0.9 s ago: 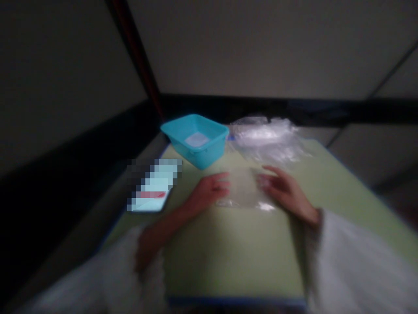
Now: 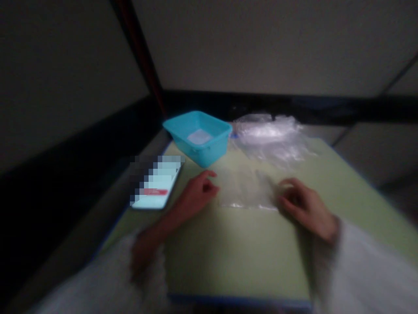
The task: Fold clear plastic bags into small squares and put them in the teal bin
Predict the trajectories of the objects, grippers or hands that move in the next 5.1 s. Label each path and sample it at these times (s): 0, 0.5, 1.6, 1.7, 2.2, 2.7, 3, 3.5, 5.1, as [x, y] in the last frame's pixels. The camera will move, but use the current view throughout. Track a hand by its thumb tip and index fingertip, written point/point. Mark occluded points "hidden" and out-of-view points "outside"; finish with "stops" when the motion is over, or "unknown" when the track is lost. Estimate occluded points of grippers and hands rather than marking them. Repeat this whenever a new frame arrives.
left hand: [219, 188]/[218, 179] [225, 202]/[223, 184] [234, 198]/[232, 179] [246, 211]/[245, 187] [249, 220]/[251, 193] [246, 214]/[247, 189] [231, 192]/[229, 172] [231, 192]/[228, 173] [249, 238]/[260, 207]
right hand: [280, 199]/[279, 189] [278, 204]/[278, 187] [267, 206]/[264, 187] [256, 216]/[254, 185] [250, 223]/[253, 187] [254, 213]/[257, 183] [261, 199]/[262, 178] [259, 201]/[263, 178] unknown

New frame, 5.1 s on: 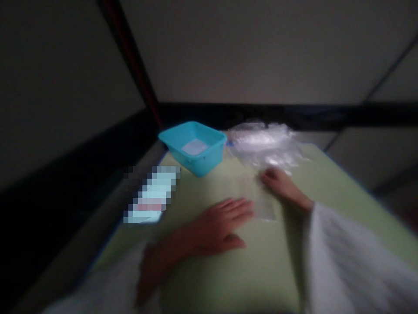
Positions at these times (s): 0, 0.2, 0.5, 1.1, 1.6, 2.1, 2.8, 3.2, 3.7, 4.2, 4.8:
left hand: [246, 249]/[256, 215] [248, 250]/[257, 215] [246, 247]/[256, 215] [241, 229]/[243, 198] unknown

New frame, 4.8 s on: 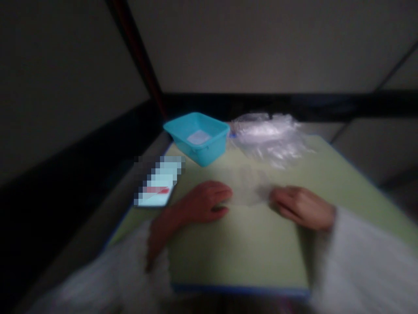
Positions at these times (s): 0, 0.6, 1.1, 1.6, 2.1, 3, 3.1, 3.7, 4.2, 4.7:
clear plastic bag: [248, 187] [249, 182] [253, 190] [250, 207] [250, 204] [248, 201] stops
left hand: [226, 210]/[231, 197] [227, 198]/[231, 196] [228, 190]/[222, 194] [230, 186]/[221, 188] [231, 215]/[223, 176] [217, 177]/[212, 168] [217, 177]/[213, 169] [219, 182]/[219, 175] [222, 188]/[226, 183] [221, 188]/[226, 183]
right hand: [276, 205]/[275, 209] [276, 195]/[272, 198] [282, 187]/[283, 191] [269, 181]/[275, 187] [270, 183]/[269, 178] [274, 220]/[257, 180] [275, 222]/[258, 180] [267, 215]/[255, 176] stops

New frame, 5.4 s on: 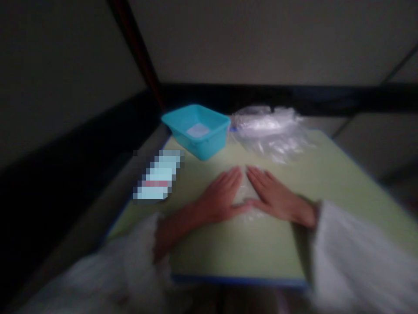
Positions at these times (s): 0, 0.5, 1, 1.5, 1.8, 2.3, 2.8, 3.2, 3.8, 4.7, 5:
clear plastic bag: [246, 192] [247, 192] [249, 191] [250, 191] [250, 191] [247, 191] [246, 192] [246, 192] [245, 184] [245, 176] [244, 175]
left hand: [249, 208]/[243, 176] [249, 210]/[242, 177] [248, 212]/[242, 177] [249, 212]/[242, 174] [230, 184]/[236, 179] [229, 182]/[231, 183] [229, 178]/[232, 185] [224, 176]/[227, 183] [220, 174]/[223, 181] [219, 172]/[217, 168] [221, 174]/[217, 167]
right hand: [247, 204]/[245, 173] [249, 210]/[248, 172] [267, 218]/[253, 174] [275, 219]/[258, 172] [283, 216]/[274, 208] [282, 215]/[280, 220] [280, 215]/[279, 220] [281, 210]/[275, 212] [273, 197]/[267, 197] [264, 173]/[267, 178] [264, 171]/[267, 172]

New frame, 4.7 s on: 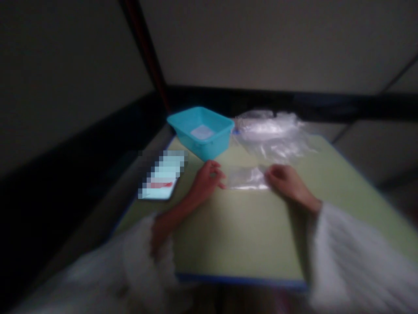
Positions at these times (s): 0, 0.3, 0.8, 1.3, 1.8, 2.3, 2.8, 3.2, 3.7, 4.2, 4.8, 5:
left hand: [222, 174]/[219, 169] [224, 175]/[220, 168] [224, 183]/[222, 168] [222, 184]/[223, 184] [222, 182]/[223, 185] [223, 186]/[220, 172] [220, 186]/[221, 168] [222, 183]/[228, 176] [223, 183]/[228, 177] [241, 193]/[241, 173] [236, 195]/[235, 171] [233, 193]/[234, 169]
right hand: [266, 176]/[269, 181] [266, 174]/[268, 175] [265, 175]/[267, 170] [266, 175]/[267, 170] [267, 175]/[267, 170] [267, 176]/[267, 169] [266, 176]/[266, 166] [265, 177]/[262, 167] [253, 191]/[257, 169] [253, 192]/[255, 170] [264, 179]/[260, 166] [274, 171]/[269, 163]

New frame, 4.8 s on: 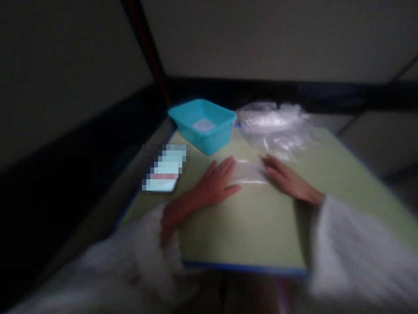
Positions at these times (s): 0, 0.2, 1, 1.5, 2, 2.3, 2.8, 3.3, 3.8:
clear plastic bag: [250, 171] [251, 172] [248, 182] stops
left hand: [238, 187]/[237, 165] [235, 186]/[236, 162] [249, 218]/[265, 196] [252, 225]/[263, 196] [254, 228]/[266, 198] [255, 228]/[261, 193] [242, 191]/[248, 171] [236, 176]/[239, 157] [256, 236]/[269, 205]
right hand: [267, 172]/[263, 160] [277, 163]/[272, 156] [283, 203]/[269, 202] [281, 207]/[269, 204] [280, 206]/[268, 201] [275, 207]/[268, 204] [276, 207]/[267, 205] [276, 209]/[267, 207] [271, 210]/[253, 187]

